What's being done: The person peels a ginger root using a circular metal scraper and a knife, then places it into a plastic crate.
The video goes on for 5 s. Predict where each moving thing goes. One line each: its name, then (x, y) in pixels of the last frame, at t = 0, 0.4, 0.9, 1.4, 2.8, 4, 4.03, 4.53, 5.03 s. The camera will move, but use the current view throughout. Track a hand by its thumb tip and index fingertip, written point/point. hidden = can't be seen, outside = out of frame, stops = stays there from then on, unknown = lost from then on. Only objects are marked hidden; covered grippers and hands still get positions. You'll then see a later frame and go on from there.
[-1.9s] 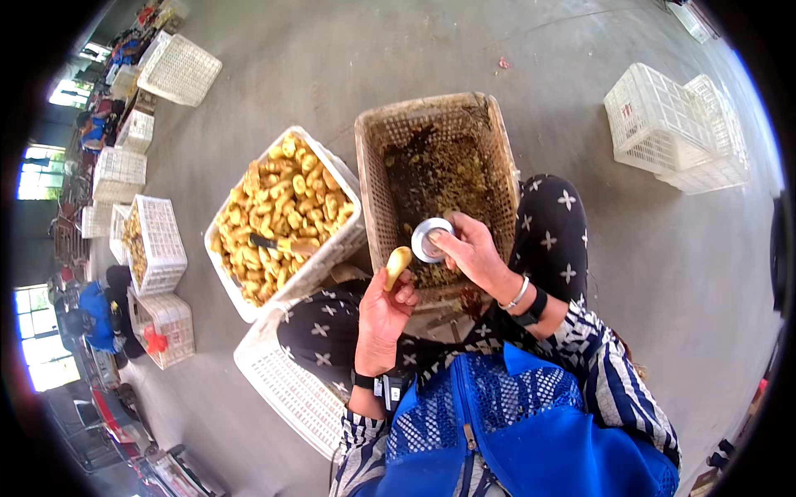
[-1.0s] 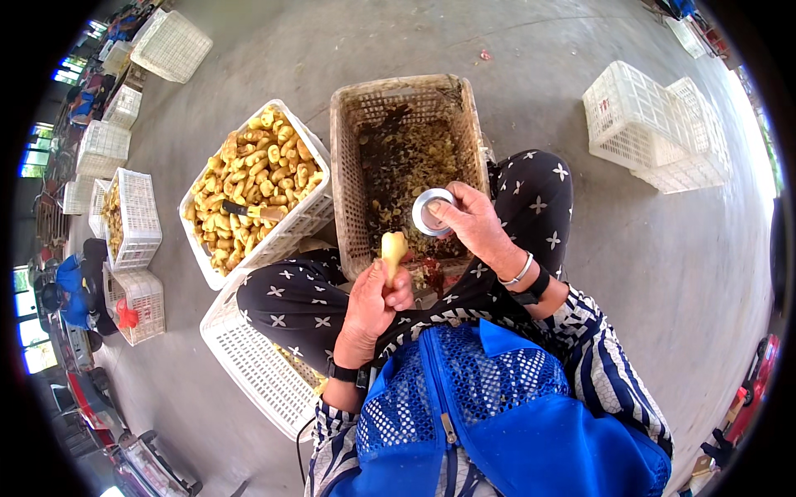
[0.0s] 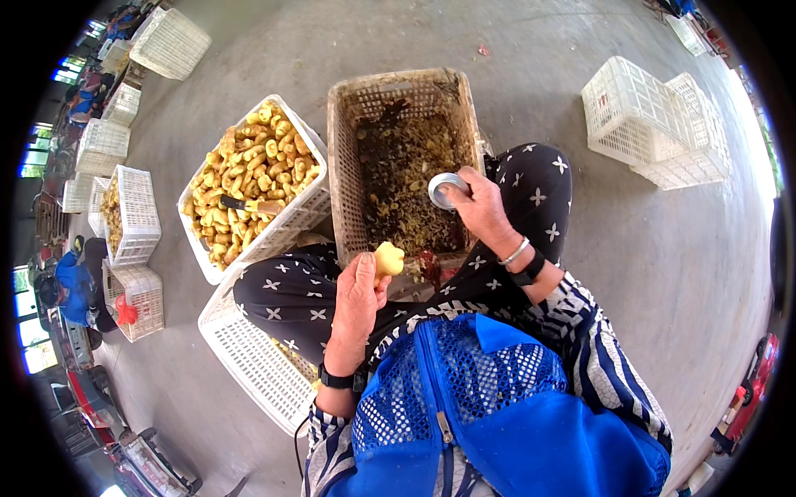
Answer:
round metal scraper: (448, 191) (419, 232) (427, 210) (423, 212) (425, 205) (393, 237) (397, 229) (426, 196) (400, 256)
slender ginger piece: (387, 261) (389, 258) (395, 262) (368, 261) (386, 269) (373, 262) (380, 264) (367, 274) (376, 285)
left hand: (365, 249)/(389, 258) (369, 250)/(392, 263) (371, 251)/(392, 266) (351, 246)/(383, 257) (367, 259)/(392, 260) (357, 254)/(384, 260) (360, 256)/(388, 258) (348, 268)/(382, 254) (361, 279)/(384, 278)
right hand: (443, 188)/(452, 190) (414, 233)/(422, 226) (424, 212)/(436, 206) (420, 210)/(440, 211) (419, 202)/(432, 199) (391, 232)/(408, 230) (396, 224)/(413, 222) (420, 198)/(437, 199) (399, 268)/(404, 255)

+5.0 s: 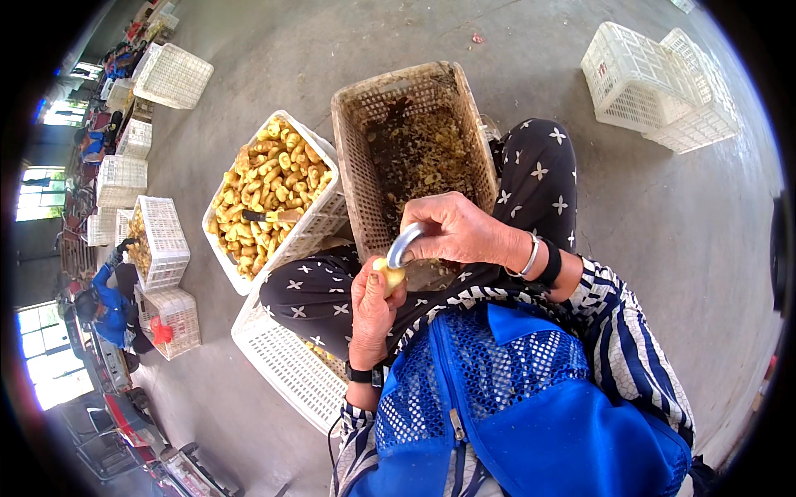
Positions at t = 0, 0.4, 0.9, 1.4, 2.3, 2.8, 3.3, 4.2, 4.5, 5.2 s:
round metal scraper: (407, 244) (428, 259) (417, 260) (423, 238) (424, 268) (418, 244) (431, 266) (423, 261) (426, 260) (422, 245)
slender ginger piece: (389, 275) (405, 283) (390, 274) (385, 282) (399, 282) (401, 277) (398, 280) (386, 279) (398, 278) (403, 278)
left hand: (373, 270)/(397, 267) (392, 272)/(414, 280) (395, 277)/(398, 278) (360, 283)/(395, 276) (406, 288)/(405, 289) (411, 290)/(396, 268) (390, 290)/(403, 275) (399, 293)/(380, 270) (408, 292)/(387, 269) (410, 288)/(393, 263)
right hand: (407, 254)/(411, 243) (430, 272)/(409, 265) (418, 264)/(414, 262) (423, 243)/(417, 241) (424, 273)/(421, 269) (415, 252)/(415, 240) (434, 271)/(433, 266) (422, 264)/(415, 259) (421, 261)/(419, 257) (421, 246)/(409, 239)

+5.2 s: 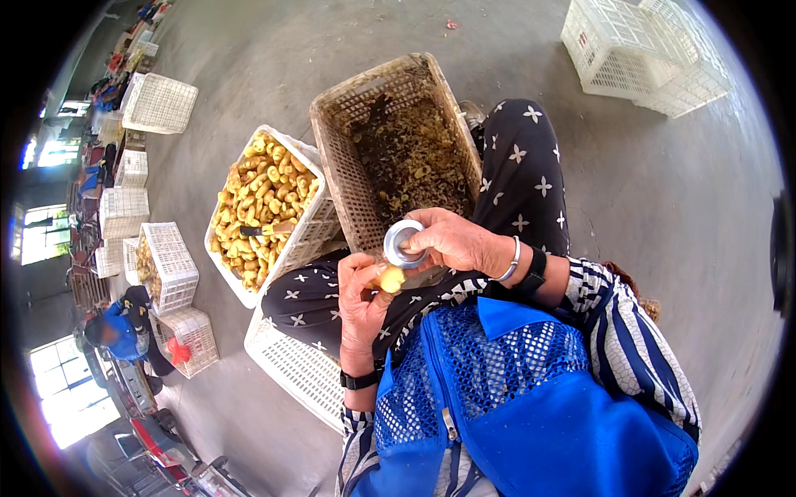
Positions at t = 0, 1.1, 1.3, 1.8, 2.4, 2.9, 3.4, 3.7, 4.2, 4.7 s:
round metal scraper: (405, 244) (391, 248) (396, 248) (413, 213) (425, 187) (412, 200) (412, 206) (422, 190) (395, 236) (390, 224)
slender ginger piece: (391, 278) (379, 274) (379, 273) (389, 256) (389, 263) (396, 266) (391, 265) (379, 260) (380, 261) (371, 260)
left hand: (398, 288)/(379, 264) (370, 272)/(386, 241) (375, 273)/(385, 246) (394, 268)/(387, 243) (405, 273)/(385, 244) (412, 275)/(388, 248) (407, 276)/(385, 249) (372, 265)/(382, 247) (365, 259)/(384, 249) (346, 257)/(374, 254)
right hand: (404, 245)/(393, 238) (392, 254)/(403, 248) (397, 251)/(411, 244) (423, 208)/(434, 206) (421, 199)/(433, 194) (412, 208)/(422, 200) (409, 216)/(419, 207) (412, 200)/(425, 195) (399, 229)/(412, 220) (397, 223)/(408, 215)

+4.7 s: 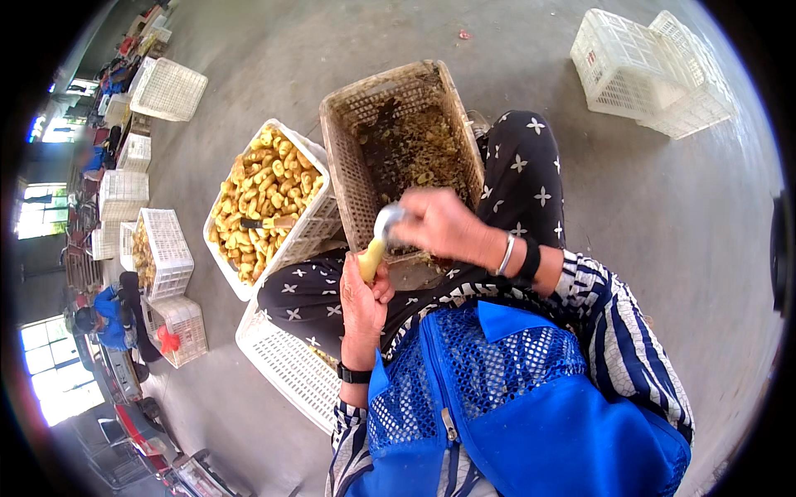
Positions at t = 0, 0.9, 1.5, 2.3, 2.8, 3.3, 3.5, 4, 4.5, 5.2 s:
round metal scraper: (393, 225) (403, 225) (382, 246) (390, 228) (403, 203) (406, 206) (403, 212) (370, 236) (396, 203) (431, 145)
slender ginger piece: (371, 260) (379, 263) (377, 269) (378, 263) (377, 262) (369, 257) (362, 261) (362, 282) (371, 262) hidden
left hand: (347, 255)/(374, 254) (366, 254)/(381, 256) (364, 254)/(378, 261) (367, 258)/(381, 266) (363, 253)/(383, 263) (352, 254)/(378, 260) (350, 257)/(374, 268) (346, 284)/(370, 297) (373, 268)/(378, 261) (234, 284)/(237, 281)
right hand: (400, 224)/(411, 217) (401, 231)/(407, 225) (391, 243)/(400, 236) (396, 222)/(405, 216) (400, 206)/(412, 201) (407, 204)/(417, 203) (400, 216)/(410, 213) (375, 229)/(384, 222) (393, 204)/(405, 198) (426, 140)/(430, 145)

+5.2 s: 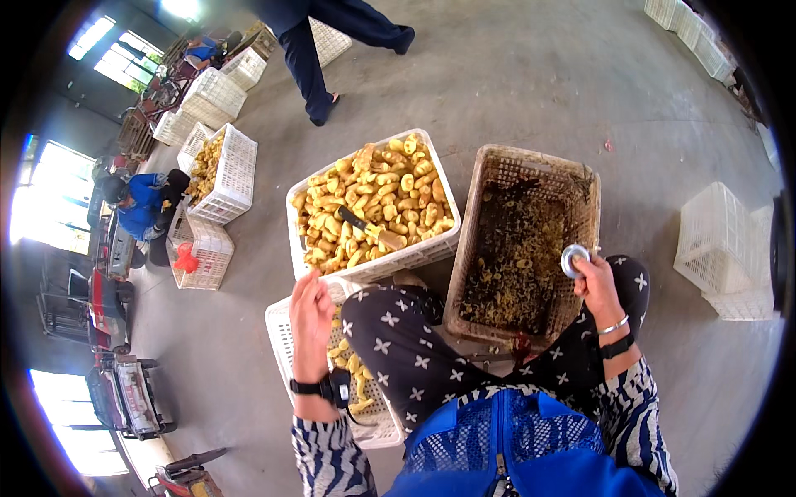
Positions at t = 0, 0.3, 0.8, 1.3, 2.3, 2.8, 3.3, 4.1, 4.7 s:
round metal scraper: (575, 261) (564, 267) (553, 269) (554, 277) (544, 283) (523, 337) (530, 334) (513, 350) (520, 338)
plump oval ginger piece: hidden hidden hidden (418, 175) (470, 288) (497, 353) (497, 345) stops
left hand: (315, 280)/(319, 277) (381, 190)/(381, 183) (390, 193)/(392, 189) (423, 181)/(409, 177) (448, 267)/(470, 263) (495, 314)/(513, 327) (493, 313)/(509, 332) (488, 309)/(512, 324) (491, 312)/(506, 331)
right hand: (574, 255)/(574, 260) (563, 263)/(561, 269) (553, 267)/(552, 271) (552, 271)/(552, 275) (544, 285)/(549, 288) (531, 334)/(537, 326) (538, 327)/(549, 324) (521, 340)/(530, 334) (520, 341)/(531, 334)

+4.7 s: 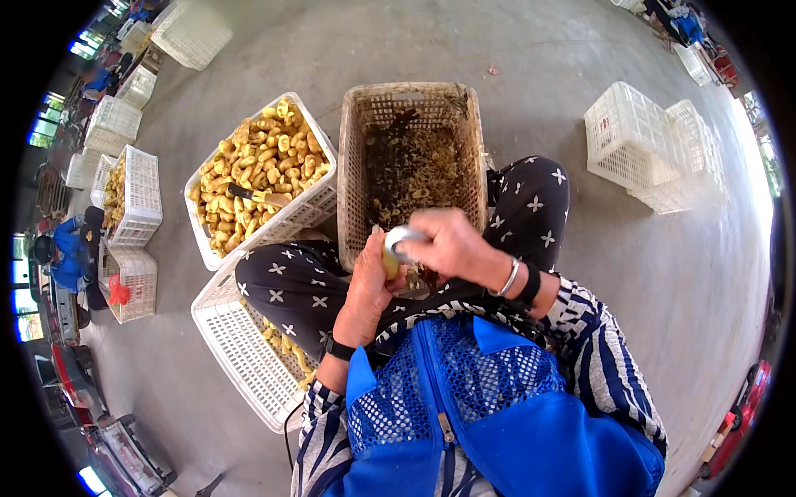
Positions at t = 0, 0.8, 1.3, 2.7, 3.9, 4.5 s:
round metal scraper: (404, 245) (432, 205) (436, 197) (416, 241) (445, 215) (427, 240)
left hand: (374, 231)/(397, 248) (386, 230)/(407, 242) (362, 229)/(399, 236) (370, 225)/(397, 239) (421, 291)/(412, 240) (412, 272)/(404, 236)
right hand: (405, 248)/(416, 240) (428, 202)/(431, 205) (436, 197)/(450, 199) (411, 243)/(413, 235) (438, 215)/(447, 211) (424, 239)/(429, 235)

